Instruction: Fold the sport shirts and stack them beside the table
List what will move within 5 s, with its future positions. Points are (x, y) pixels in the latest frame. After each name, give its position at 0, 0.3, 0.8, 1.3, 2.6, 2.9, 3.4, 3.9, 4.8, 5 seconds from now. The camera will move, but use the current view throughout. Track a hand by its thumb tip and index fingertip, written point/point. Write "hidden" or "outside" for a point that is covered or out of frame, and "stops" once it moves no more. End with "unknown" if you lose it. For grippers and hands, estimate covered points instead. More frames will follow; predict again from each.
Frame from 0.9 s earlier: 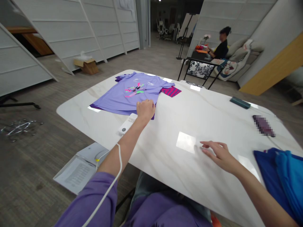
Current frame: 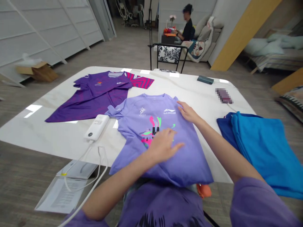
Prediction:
lavender sport shirt with colorful print: (159, 137) (158, 135) (163, 129) (171, 122) (170, 122) (173, 120) (171, 116) (174, 122) (173, 126) (168, 124)
left hand: (183, 144)/(178, 135) (143, 108)/(137, 104) (154, 102)/(147, 95) (161, 92)/(153, 87) (162, 91)/(154, 86) (162, 90)/(155, 86) (146, 89)/(143, 86) (159, 118)/(154, 108) (138, 154)/(136, 140) (133, 158)/(130, 152)
right hand: (178, 107)/(176, 103) (189, 107)/(190, 104) (186, 103)/(191, 99) (193, 94)/(197, 92) (202, 95)/(208, 93) (198, 97)/(205, 92) (177, 134)/(180, 117) (191, 155)/(200, 138) (202, 106)/(209, 107) (180, 102)/(185, 100)

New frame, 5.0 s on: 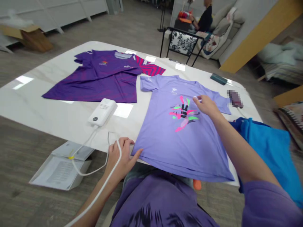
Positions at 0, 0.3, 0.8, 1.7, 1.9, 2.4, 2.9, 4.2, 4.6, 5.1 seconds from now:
lavender sport shirt with colorful print: (182, 121) (174, 122) (169, 120) (193, 125) (189, 123) (184, 120) (189, 126) (189, 125) (179, 122) (178, 123)
left hand: (140, 150)/(136, 143) (140, 153)/(140, 154) (143, 155)/(147, 153) (174, 154)/(179, 140) (171, 155)/(178, 139) (168, 153)/(173, 137) (168, 160)/(176, 141) (222, 171)/(227, 168) (181, 166)/(184, 159) (182, 166)/(186, 153)
right hand: (193, 99)/(197, 98) (142, 83)/(147, 83) (147, 65)/(148, 71) (187, 83)/(186, 83) (176, 78)/(177, 81) (174, 75)/(175, 74) (178, 96)/(177, 90) (222, 89)/(223, 88) (184, 70)/(186, 70) (180, 108)/(180, 101)

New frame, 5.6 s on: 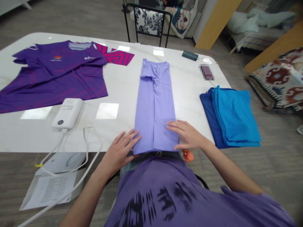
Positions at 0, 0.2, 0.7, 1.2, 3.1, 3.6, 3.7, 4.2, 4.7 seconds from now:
lavender sport shirt with colorful print: (155, 104) (156, 106) (157, 117) (163, 123) (282, 122) (232, 118) (233, 117) (237, 111) (237, 111)
dark purple sport shirt with pink striped sleeve: (59, 76) (59, 76) (59, 76) (59, 76) (59, 76) (59, 76) (59, 76) (59, 76) (114, 88)
left hand: (136, 151)/(142, 136) (130, 148)/(143, 139) (136, 169)/(145, 166) (134, 111)/(136, 116) outside (209, 101)/(205, 88) (194, 100)/(190, 88) (120, 93)/(110, 87) (175, 122)/(166, 110)
right hand: (172, 146)/(166, 126) (177, 151)/(168, 138) (185, 161)/(174, 158) (196, 109)/(188, 110) outside (238, 109)/(243, 101) unknown

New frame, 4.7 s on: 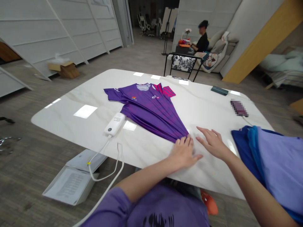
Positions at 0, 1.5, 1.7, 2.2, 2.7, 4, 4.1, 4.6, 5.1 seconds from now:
dark purple sport shirt with pink striped sleeve: (151, 110) (175, 121) (174, 117) (176, 126) (172, 140) (172, 137) (174, 134) (178, 128) (175, 128)
left hand: (204, 156)/(193, 139) (173, 92)/(170, 89) (170, 110)/(166, 104) (156, 150)/(147, 136) (154, 102)/(152, 97) (152, 84)/(146, 83) (157, 89)/(150, 87) (160, 142)/(154, 130) (138, 150)/(135, 151)
right hand: (198, 138)/(196, 128) (202, 108)/(213, 104) (195, 133)/(200, 121) (201, 162)/(206, 145) (215, 113)/(214, 109) (219, 99)/(228, 101) (216, 100)/(224, 97) (194, 118)/(198, 111) (138, 101)/(143, 100)

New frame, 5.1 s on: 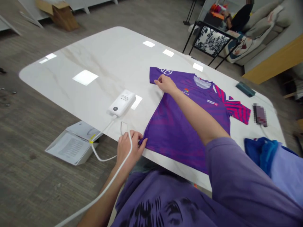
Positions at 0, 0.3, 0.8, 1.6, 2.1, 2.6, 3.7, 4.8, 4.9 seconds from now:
dark purple sport shirt with pink striped sleeve: (187, 123) (181, 118) (194, 123) (202, 130) (201, 130) (194, 129) (197, 126) (191, 129) (190, 129)
left hand: (146, 139)/(142, 140) (146, 141)/(146, 139) (172, 147)/(178, 145) (180, 155)/(189, 144) (194, 161)/(198, 152) (236, 187)/(234, 178) (204, 171)/(208, 162) (218, 97)/(215, 90) (217, 94)/(210, 87)
right hand: (153, 81)/(158, 82) (146, 77)/(150, 75) (191, 55)/(186, 64) (203, 94)/(207, 90) (229, 97)/(233, 97) (243, 109)/(246, 110) (201, 69)/(204, 64) (193, 166)/(211, 149) (194, 167)/(211, 150)

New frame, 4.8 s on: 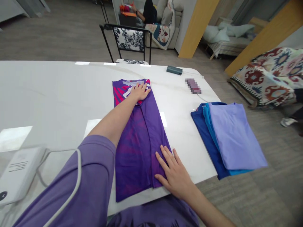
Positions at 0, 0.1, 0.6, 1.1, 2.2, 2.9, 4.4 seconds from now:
dark purple sport shirt with pink striped sleeve: (140, 139) (138, 139) (142, 134) (141, 134) (143, 153) (144, 153) outside
left hand: (151, 90)/(147, 85) (149, 88)/(143, 84) (148, 81)/(144, 77) (149, 75)/(143, 70) (119, 215)/(132, 208) (105, 131)/(111, 132) outside
right hand: (155, 178)/(157, 153) (156, 179)/(158, 153) (157, 177)/(157, 149) (158, 174)/(159, 148) (180, 190)/(170, 187) (167, 122)/(164, 119) outside

